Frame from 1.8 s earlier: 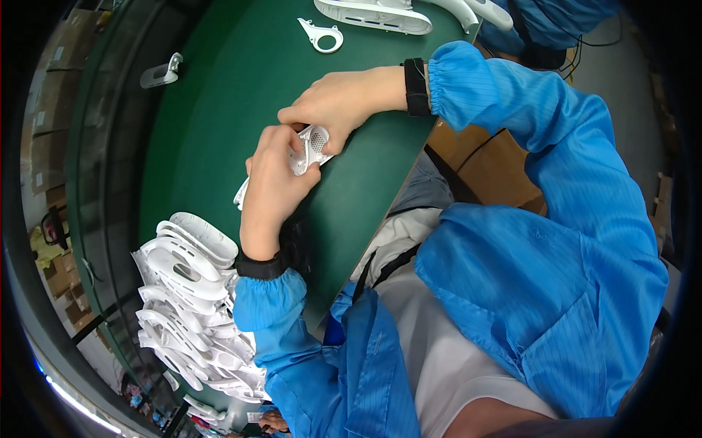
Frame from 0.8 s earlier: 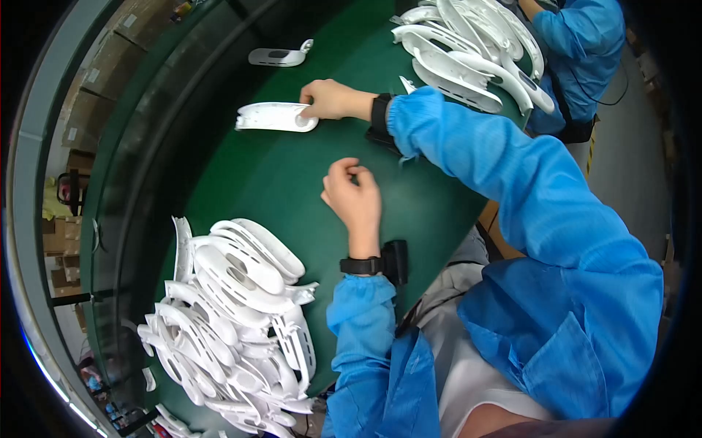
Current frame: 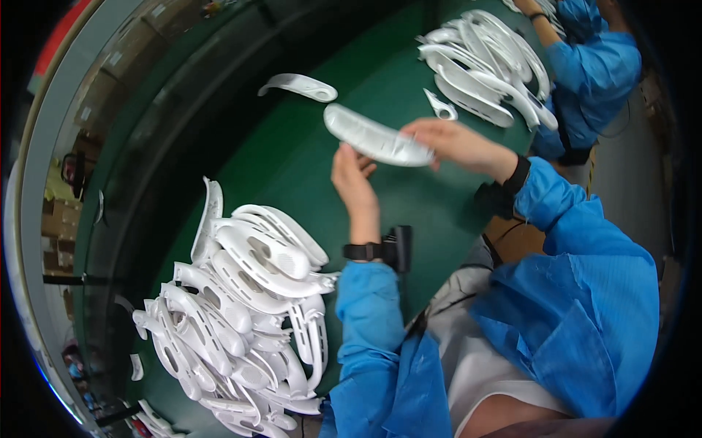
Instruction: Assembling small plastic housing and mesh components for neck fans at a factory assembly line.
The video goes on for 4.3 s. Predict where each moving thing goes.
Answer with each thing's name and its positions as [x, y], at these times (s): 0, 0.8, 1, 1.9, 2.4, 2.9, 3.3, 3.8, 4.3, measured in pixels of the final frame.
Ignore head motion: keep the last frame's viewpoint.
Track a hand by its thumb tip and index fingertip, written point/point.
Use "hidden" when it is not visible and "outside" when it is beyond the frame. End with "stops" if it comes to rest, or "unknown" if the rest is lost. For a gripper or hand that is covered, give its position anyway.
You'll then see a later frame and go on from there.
white curved fan housing: [376, 139] [363, 180] [367, 179] [365, 191] [323, 86] [320, 63] stops
white plastic ring insert: [441, 106] [404, 138] [391, 170] [383, 182] hidden hidden hidden hidden hidden
white curved fan housing: [208, 214] [208, 214] [208, 214] [208, 214] [208, 214] [237, 149] [358, 169] [398, 173] [398, 173]
brown cardboard box: [516, 239] [516, 239] [516, 239] [516, 239] [516, 239] [516, 239] [516, 239] [520, 208] [489, 207]
left hand: [355, 146]/[357, 139] [368, 153]/[367, 149] [384, 179]/[375, 175] [383, 185]/[370, 171] [388, 175]/[384, 169] [365, 181]/[358, 177] [362, 187]/[351, 185] [530, 212]/[533, 202] [517, 275]/[512, 259]
right hand: [413, 133]/[398, 138] [416, 143]/[411, 138] [403, 170]/[397, 165] [390, 178]/[394, 171] [348, 86]/[351, 82] [260, 143]/[260, 134] [411, 174]/[407, 160] [515, 211]/[514, 216] [501, 182]/[496, 187]

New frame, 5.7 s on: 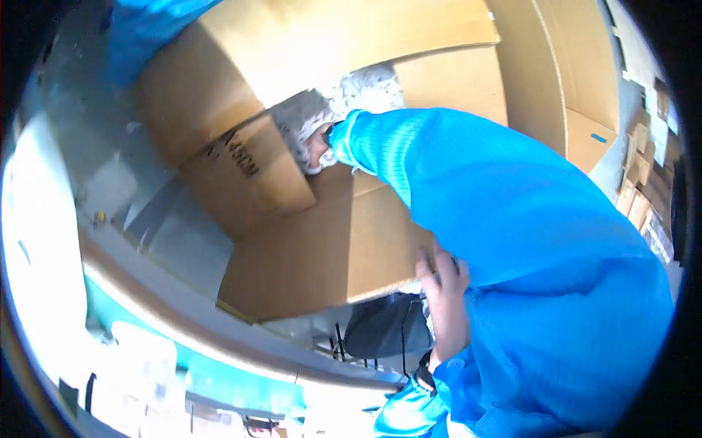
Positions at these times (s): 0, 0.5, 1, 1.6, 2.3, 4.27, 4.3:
brown cardboard box: [329, 153] [375, 127] [416, 148] [440, 189] [456, 187] [372, 141] [386, 135]
bunch of white ring inserts: [318, 140] [385, 121] [471, 152] [191, 352] [212, 351] stops
left hand: [480, 220]/[472, 195] [487, 254]/[478, 223] [481, 231]/[473, 207] [484, 221]/[472, 195] [477, 247]/[469, 221] [483, 249]/[476, 226] [482, 249]/[474, 227]
right hand: [359, 167]/[361, 163] [379, 132]/[364, 133] [461, 253]/[390, 221] [232, 354]/[185, 352] [317, 377]/[317, 353] [370, 116]/[357, 111] [375, 113]/[363, 108]

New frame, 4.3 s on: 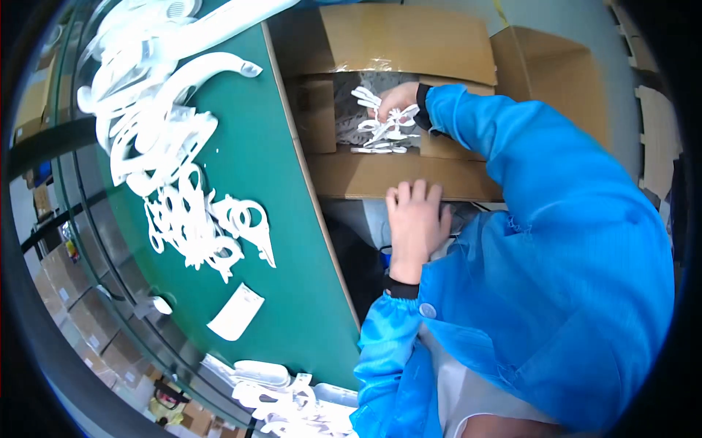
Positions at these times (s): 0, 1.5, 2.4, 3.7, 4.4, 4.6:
brown cardboard box: [384, 109] [383, 100] [403, 200] stops
bunch of white ring inserts: [384, 123] [195, 199] [195, 199] hidden hidden hidden
white curved fan housing: [155, 306] [155, 306] [155, 306] [171, 311] [190, 342] [213, 339]
white curved fan housing: hidden [211, 384] [211, 384] [180, 371] [216, 418] [196, 436]
left hand: [446, 208]/[440, 187] [441, 143]/[420, 112] [480, 273]/[478, 257] [222, 322]/[224, 320] [232, 331]/[226, 333] [248, 352]/[242, 356]
right hand: [382, 122]/[374, 119] [264, 169]/[221, 127] [77, 339]/[79, 322] [172, 285]/[164, 291] [198, 308]/[182, 300] [173, 319]/[167, 305]

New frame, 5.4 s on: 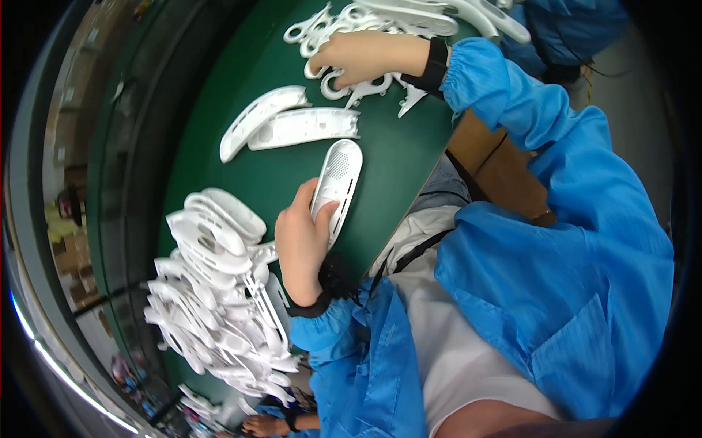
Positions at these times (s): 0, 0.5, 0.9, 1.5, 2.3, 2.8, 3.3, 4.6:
white curved fan housing: [304, 127] [304, 127] [304, 127] [304, 127] [301, 160] [309, 189] [341, 201] [340, 206]
white curved fan housing: [336, 188] [319, 195] [294, 205] [184, 248] [178, 274] hidden hidden hidden
white plastic ring insert: hidden hidden [364, 96] [341, 130] [359, 175] [359, 243] [375, 170] [367, 196]
left hand: [334, 199]/[320, 179] [318, 197]/[303, 174] [302, 224]/[276, 203] [193, 258]/[177, 249] [187, 263]/[174, 252] [293, 193]/[290, 180] [337, 197]/[337, 180] [354, 210]/[344, 192]
right hand: [339, 81]/[321, 70] [334, 69]/[323, 64] [366, 92]/[357, 83] [336, 124]/[330, 118] [347, 179]/[344, 173] [362, 239]/[354, 232] [382, 173]/[387, 175] [381, 200]/[377, 178]

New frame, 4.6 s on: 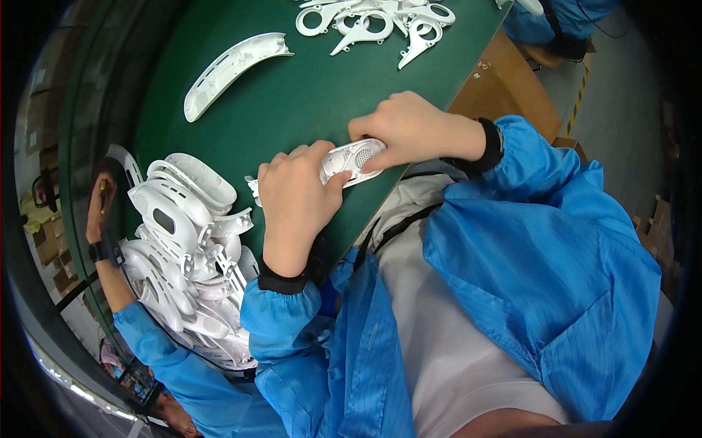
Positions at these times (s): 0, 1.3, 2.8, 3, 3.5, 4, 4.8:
white curved fan housing: [325, 171] [282, 5] outside hidden hidden hidden hidden
white curved fan housing: [233, 70] [233, 70] [230, 51] [314, 120] [308, 117] [307, 123] [310, 126]
white plastic ring insert: hidden hidden outside [362, 39] [333, 100] [344, 107] [345, 110]
left hand: [340, 175]/[329, 155] [279, 136]/[284, 136] [223, 74]/[225, 69] [289, 118]/[290, 102] [326, 125]/[317, 119] [339, 126]/[326, 125] [332, 113]/[320, 101]
right hand: [371, 165]/[368, 139] [327, 26]/[332, 24] outside [365, 32]/[373, 37] [345, 105]/[356, 99] [360, 113]/[360, 98] [339, 111]/[362, 92]

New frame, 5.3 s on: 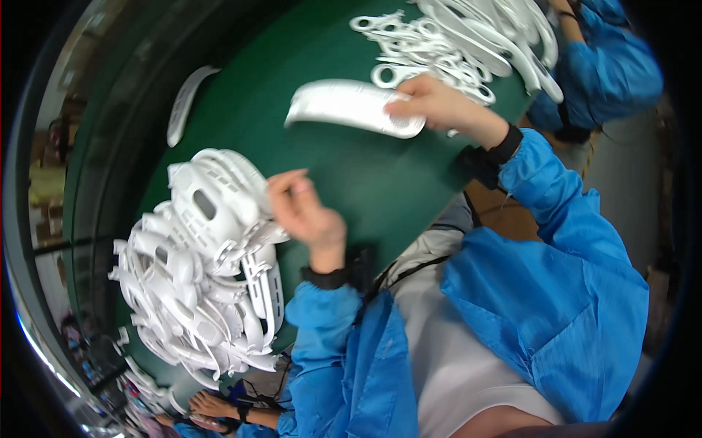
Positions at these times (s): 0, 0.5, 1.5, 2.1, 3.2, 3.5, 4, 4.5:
white curved fan housing: [353, 106] [293, 5] outside outside hidden hidden hidden hidden
white curved fan housing: [185, 104] [185, 104] [298, 103] [335, 163] [350, 168] [349, 177] stops
white plastic ring insert: hidden hidden hidden [374, 80] [375, 158] [371, 165] stops
left hand: [305, 171]/[303, 167] [373, 134]/[374, 135] [325, 123]/[304, 115] [329, 175]/[319, 153] [375, 175]/[365, 176] [375, 168]/[365, 149] [366, 176]/[349, 157] [362, 172]/[350, 153]
right hand: [382, 109]/[399, 116] [289, 13]/outside [302, 114]/[320, 107] [400, 95]/[369, 79] [391, 162]/[381, 148] [390, 167]/[371, 147] [388, 169]/[367, 149] [363, 166]/[375, 146]

